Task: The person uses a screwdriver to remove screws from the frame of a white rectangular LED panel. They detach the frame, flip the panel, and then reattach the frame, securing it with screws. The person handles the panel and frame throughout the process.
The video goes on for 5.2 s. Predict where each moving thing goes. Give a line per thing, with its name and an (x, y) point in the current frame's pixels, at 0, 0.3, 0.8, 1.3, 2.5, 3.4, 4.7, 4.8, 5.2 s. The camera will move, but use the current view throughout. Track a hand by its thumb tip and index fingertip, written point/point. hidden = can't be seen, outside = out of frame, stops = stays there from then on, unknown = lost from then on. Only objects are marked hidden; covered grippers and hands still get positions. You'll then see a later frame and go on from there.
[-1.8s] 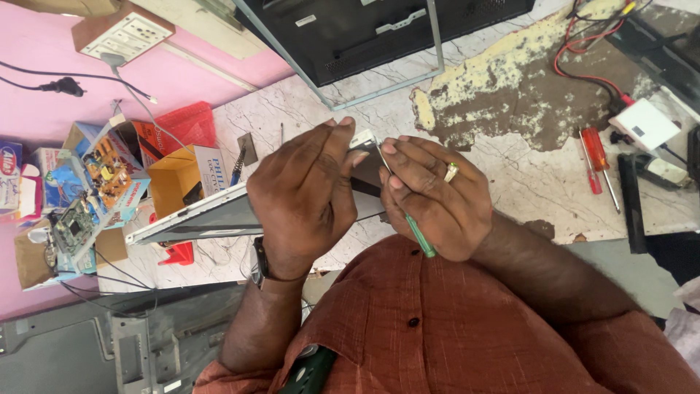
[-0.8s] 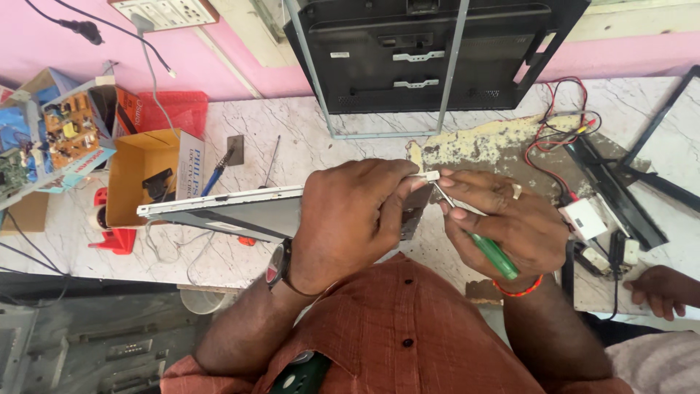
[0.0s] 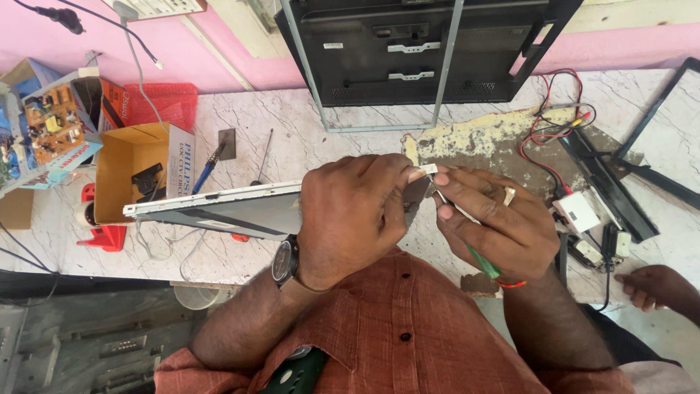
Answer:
green-handled screwdriver: (472, 248) (478, 270) (495, 209) (471, 223) (447, 232) (445, 235) (446, 242) stops
white plastic frame with diffuser sheet: (280, 201) (279, 201) (280, 212) (316, 209) (363, 192) (375, 191) (388, 194) (388, 195) (381, 201)
white LED panel with metal back: (276, 216) (275, 215) (274, 223) (320, 218) (365, 199) (378, 198) (388, 201) (388, 201) (382, 206)
left hand: (398, 179)/(404, 168) (401, 183)/(406, 170) (394, 186)/(402, 180) (404, 182)/(401, 186) (387, 158)/(404, 162) (401, 160)/(419, 166) (413, 154)/(419, 162) (408, 156)/(415, 163) (403, 163)/(414, 165)
right hand: (434, 202)/(450, 216) (435, 199)/(452, 218) (449, 200)/(464, 193) (440, 208)/(456, 207) (423, 214)/(434, 217) (419, 212)/(436, 219) (423, 223)/(439, 233) (424, 222)/(438, 228) (424, 221)/(436, 237)

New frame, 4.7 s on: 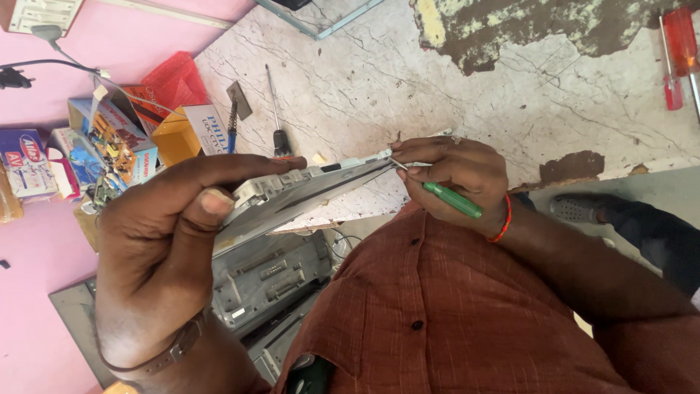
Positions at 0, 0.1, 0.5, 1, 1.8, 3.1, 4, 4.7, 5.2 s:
green-handled screwdriver: (436, 189) (436, 191) (441, 184) (442, 166) (422, 201) (441, 151) (433, 143) (530, 141) (516, 173)
white plastic frame with diffuser sheet: (287, 199) (288, 200) (289, 205) (278, 206) (265, 214) (278, 202) (288, 208) (337, 163) (393, 130)
white LED panel with metal back: (290, 208) (291, 208) (292, 212) (283, 214) (272, 220) (284, 211) (294, 216) (338, 168) (394, 133)
left hand: (227, 185)/(272, 166) (224, 189)/(269, 170) (228, 198)/(266, 176) (223, 192)/(259, 173) (229, 196)/(270, 182) (182, 195)/(175, 186) (227, 245)/(192, 260) (240, 262)/(221, 273) (312, 223)/(306, 212)
right hand: (397, 174)/(422, 180) (399, 171)/(419, 175) (405, 164)/(428, 179) (401, 165)/(420, 168) (376, 194)/(392, 189) (403, 165)/(394, 137) (428, 151)/(420, 149) (523, 123)/(512, 108) (513, 159)/(506, 150)

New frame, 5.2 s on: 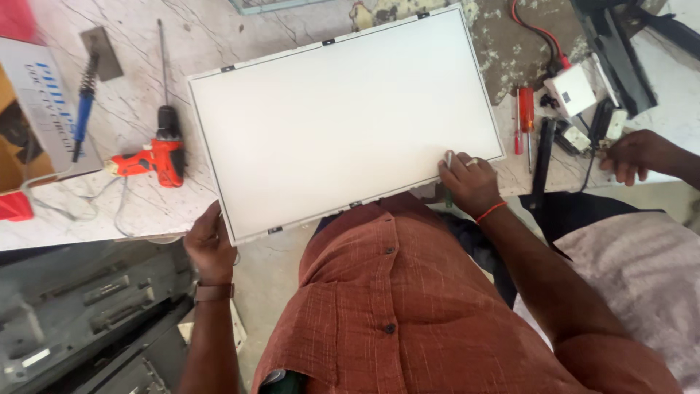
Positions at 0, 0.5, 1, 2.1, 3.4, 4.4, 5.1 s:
green-handled screwdriver: (448, 184) (438, 186) (486, 133) (492, 72) (517, 86) (492, 147) (493, 154)
left hand: (228, 213)/(222, 199) (261, 200)/(251, 190) (256, 189)/(250, 185) (254, 161)/(236, 165) (227, 149)/(230, 151) (252, 189)/(248, 182) (255, 192)/(254, 190)
right hand: (447, 171)/(443, 163) (439, 180)/(435, 173) (468, 131)/(484, 125) (468, 73)/(483, 70) (492, 73)/(500, 74) (473, 146)/(478, 130) (472, 146)/(477, 139)

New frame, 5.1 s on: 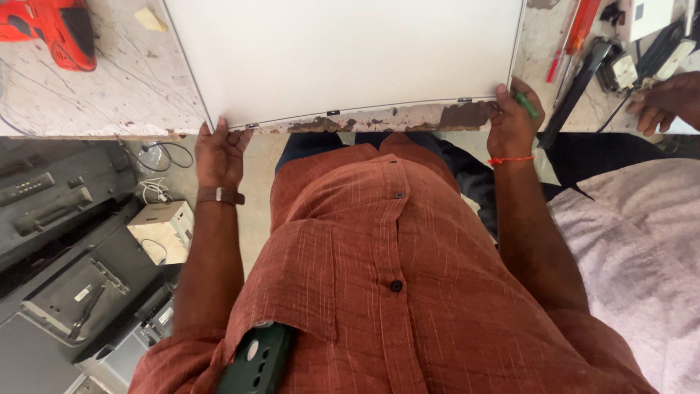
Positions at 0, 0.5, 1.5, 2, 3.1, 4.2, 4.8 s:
green-handled screwdriver: (523, 102) (527, 100) hidden hidden outside outside outside
white plastic frame with diffuser sheet: (350, 38) (357, 36) (360, 86) (363, 80) (380, 83) (391, 85) (370, 102)
white LED panel with metal back: (350, 42) (358, 39) (363, 103) (367, 95) (381, 108) (392, 107) (379, 118)
left hand: (224, 121)/(222, 117) (225, 125)/(222, 119) (113, 121)/(130, 142) (151, 137)/(119, 146) (336, 150)/(329, 132) (337, 144)/(344, 126) (330, 130)/(339, 113)
right hand: (500, 89)/(507, 79) (506, 88)/(513, 85) (694, 47)/(680, 66) outside outside outside outside

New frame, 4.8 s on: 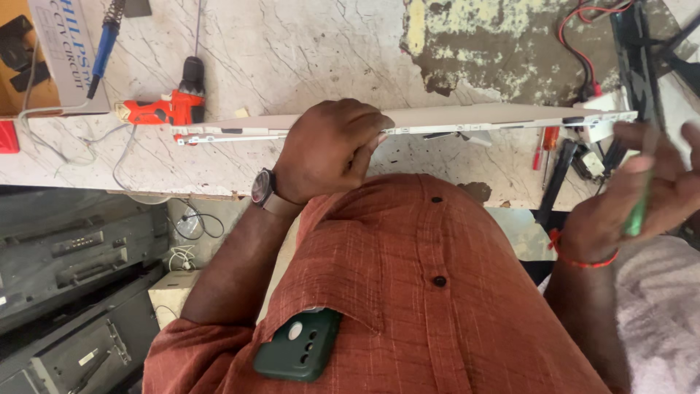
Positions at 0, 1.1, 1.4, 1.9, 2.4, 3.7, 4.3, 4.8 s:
green-handled screwdriver: (641, 192) (421, 165) (419, 162) (437, 171) (504, 187) (491, 200) (499, 187) (539, 201)
white plastic frame with diffuser sheet: (405, 119) (403, 118) (404, 117) (403, 119) (415, 121) (410, 122) (409, 119) (421, 118)
left hand: (375, 137)/(383, 125) (373, 134)/(390, 116) (370, 132)/(388, 121) (378, 127)/(383, 126) (427, 146)/(419, 124) (439, 135)/(447, 131) (435, 129)/(442, 132) (434, 126)/(446, 125)
right hand: (630, 149)/(636, 124) (411, 154)/(410, 156) (412, 156)/(406, 151) (421, 161)/(418, 156) (487, 168)/(485, 168) (472, 162)/(470, 164) (482, 175)/(480, 170) (529, 173)/(541, 171)

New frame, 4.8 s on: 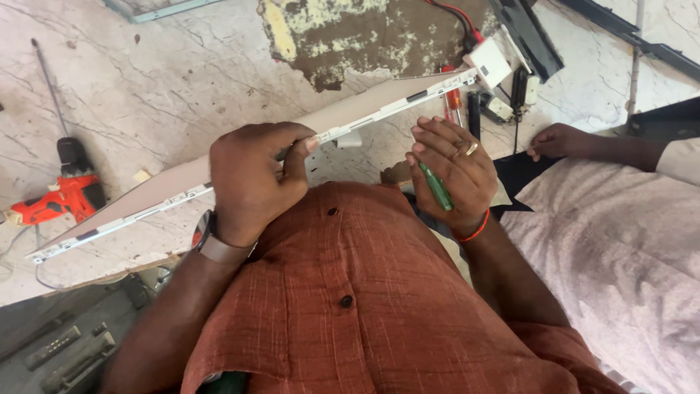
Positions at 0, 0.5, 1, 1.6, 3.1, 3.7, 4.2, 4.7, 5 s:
green-handled screwdriver: (430, 177) (476, 130) (409, 163) (404, 174) (402, 198) (522, 97) (449, 106) (449, 90) (472, 110)
white plastic frame with diffuser sheet: (284, 140) (284, 140) (275, 152) (259, 155) (228, 21) (227, 72) (160, 74) (175, 60) (186, 54)
white LED panel with metal back: (287, 151) (285, 152) (279, 174) (295, 172) (292, 189) (285, 187) (271, 163) (284, 117) (308, 103)
left hand: (302, 142)/(312, 138) (312, 145)/(313, 139) (319, 156)/(321, 155) (295, 159)/(284, 146) (150, 27)/(150, 35) (142, 86)/(145, 87) (62, 129)/(78, 118) (26, 154)/(43, 117) (17, 158)/(28, 121)
right hand: (413, 152)/(418, 149) (441, 113)/(453, 101) (377, 134)/(377, 137) (387, 148)/(377, 154) (387, 198)/(378, 185) (495, 88)/(497, 94) (430, 119)/(425, 120) (430, 100)/(421, 92) (447, 115)/(438, 101)

